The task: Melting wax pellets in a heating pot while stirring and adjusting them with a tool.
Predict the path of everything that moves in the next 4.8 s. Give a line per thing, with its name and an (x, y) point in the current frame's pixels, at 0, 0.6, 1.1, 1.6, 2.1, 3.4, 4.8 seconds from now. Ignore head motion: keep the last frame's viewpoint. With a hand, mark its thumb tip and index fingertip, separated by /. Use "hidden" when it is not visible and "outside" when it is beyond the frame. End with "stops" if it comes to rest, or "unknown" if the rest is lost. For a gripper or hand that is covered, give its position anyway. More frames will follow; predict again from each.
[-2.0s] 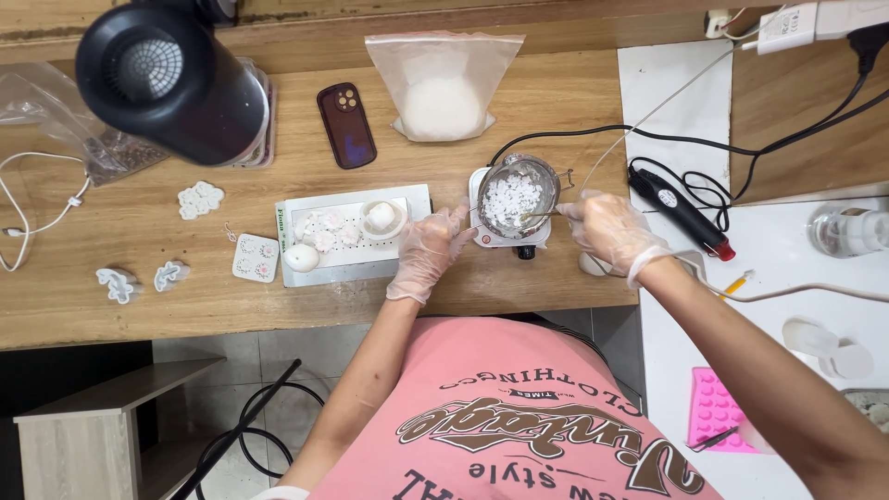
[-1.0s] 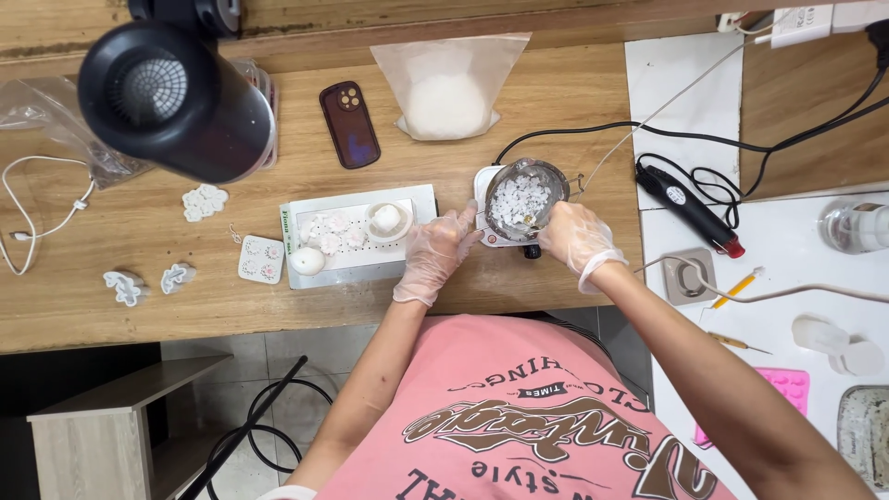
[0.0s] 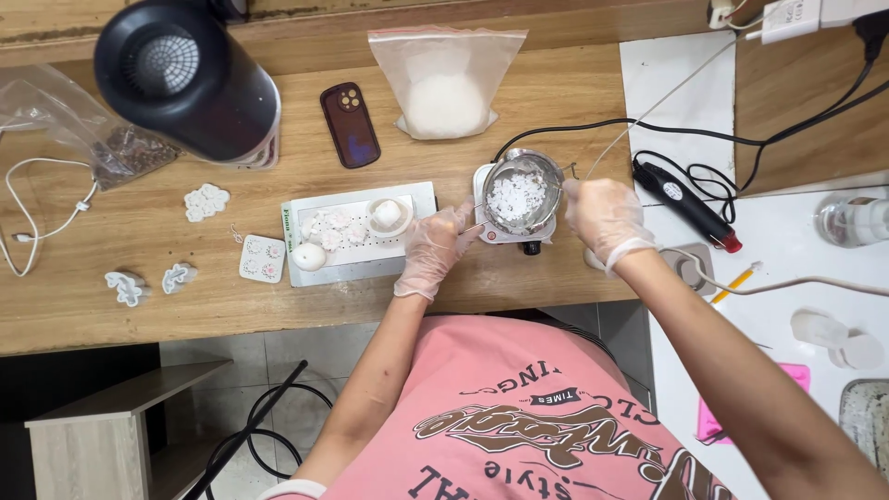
thin metal stirring spoon: (553, 186) (545, 189) (537, 192) (532, 198) (533, 204) (553, 178) (533, 207)
right hand: (571, 199)/(568, 195) (555, 198)/(550, 190) (547, 196)/(532, 199) (547, 206)/(538, 206) (547, 209)/(534, 205) (564, 187)/(552, 182) (552, 211)/(541, 211)

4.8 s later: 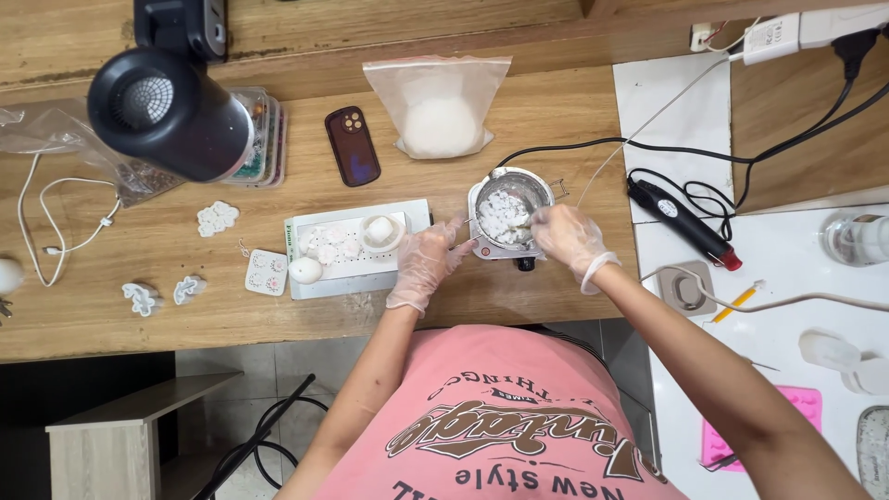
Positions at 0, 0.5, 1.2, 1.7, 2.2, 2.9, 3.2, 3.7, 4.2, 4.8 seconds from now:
thin metal stirring spoon: (524, 225) (539, 194) (525, 185) (542, 203) (514, 220) (547, 184) (530, 224) (527, 202) (542, 190) (526, 208)
right hand: (542, 228)/(532, 229) (552, 205)/(539, 196) (532, 190)/(526, 187) (562, 212)/(558, 219) (530, 226)/(525, 219) (557, 203)/(555, 199) (548, 228)/(548, 237) (540, 218)/(530, 208) (549, 193)/(548, 197) (546, 222)/(546, 217)

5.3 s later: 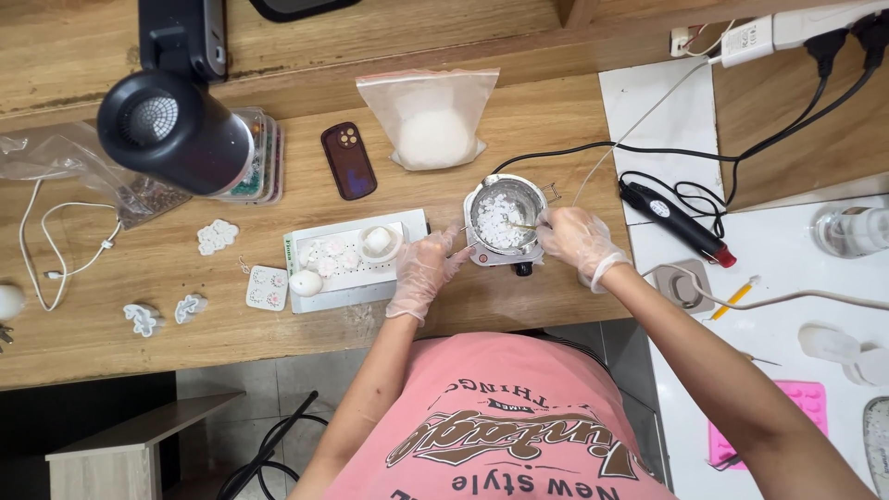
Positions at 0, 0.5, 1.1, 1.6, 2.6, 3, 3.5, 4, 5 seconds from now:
thin metal stirring spoon: (526, 226) (534, 198) (542, 222) (514, 234) (532, 218) (527, 229) (541, 200) (528, 192) (516, 205)
right hand: (544, 226)/(542, 226) (542, 210)/(543, 211) (553, 224)/(566, 227) (533, 232)/(530, 237) (558, 235)/(550, 227) (550, 240)/(536, 232) (556, 205)/(556, 208) (540, 195)/(529, 190) (536, 213)/(520, 205)

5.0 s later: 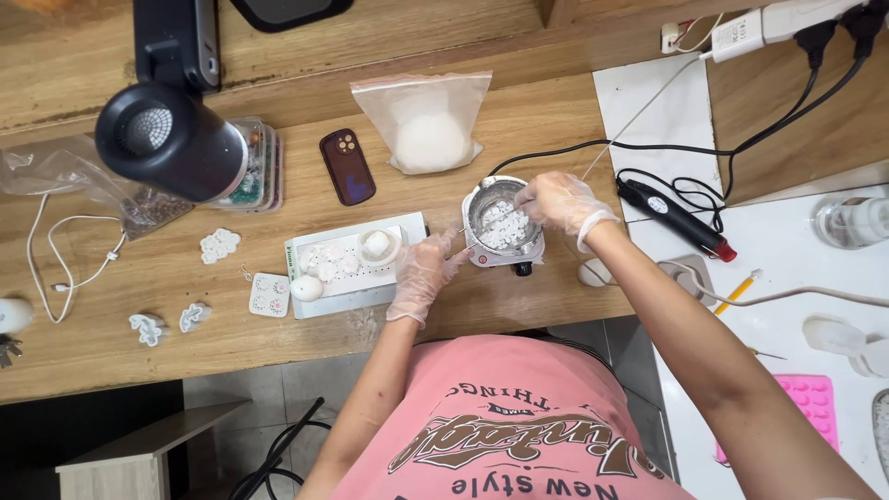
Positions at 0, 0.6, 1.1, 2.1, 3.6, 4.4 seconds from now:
thin metal stirring spoon: (514, 206) (515, 201) (528, 219) (527, 222) (529, 222) (541, 218)
right hand: (534, 214)/(517, 206) (531, 205)/(518, 201) (556, 225)/(540, 221) (541, 225)/(547, 226) (545, 224)/(546, 223) (548, 221)/(545, 223)

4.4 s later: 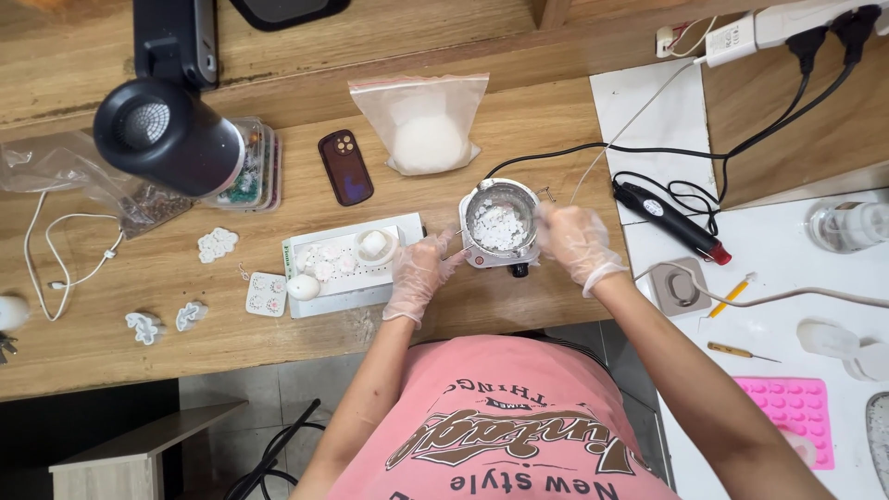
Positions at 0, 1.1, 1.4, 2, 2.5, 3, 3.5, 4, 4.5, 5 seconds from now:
thin metal stirring spoon: (535, 218) (514, 250) (525, 242) (546, 218) (513, 242) (528, 249) (547, 228) (525, 251) (526, 226) (526, 244)
right hand: (541, 221)/(539, 223) (526, 251)/(520, 243) (536, 243)/(528, 235) (561, 219)/(550, 217) (536, 242)/(522, 245) (536, 253)/(535, 255) (555, 234)/(551, 230) (530, 249)/(529, 249) (535, 222)/(530, 227) (543, 234)/(537, 240)

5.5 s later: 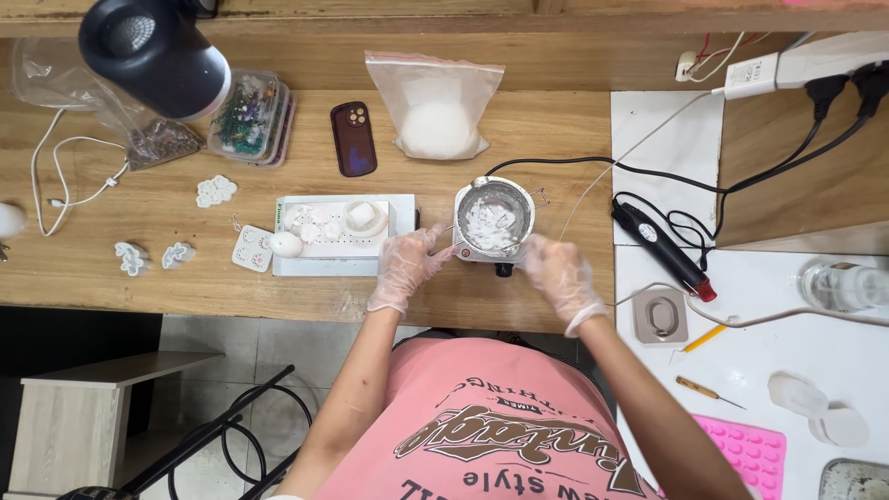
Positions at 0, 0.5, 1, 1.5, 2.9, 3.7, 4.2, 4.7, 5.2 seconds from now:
thin metal stirring spoon: (517, 243) (521, 245) (519, 246) (500, 239) (509, 252) (509, 236) (511, 248) (504, 227) (512, 214)
small round white wax piece: (363, 215) (363, 215) (363, 215) (363, 215) (340, 266) (347, 260) stops
left hand: (457, 250)/(441, 226) (456, 250)/(442, 225) (457, 251)/(442, 228) (413, 251)/(377, 229) (354, 273)/(321, 260) (362, 270)/(331, 258) (390, 275)/(343, 257) (439, 269)/(426, 236) (494, 306)/(479, 296)
right hand: (531, 242)/(525, 252) (539, 246)/(542, 258) (535, 250)/(539, 259) (517, 242)/(526, 247) (533, 262)/(532, 252) (528, 250)/(533, 249) (530, 255)/(527, 254) (515, 238)/(508, 230) (539, 221)/(529, 215)

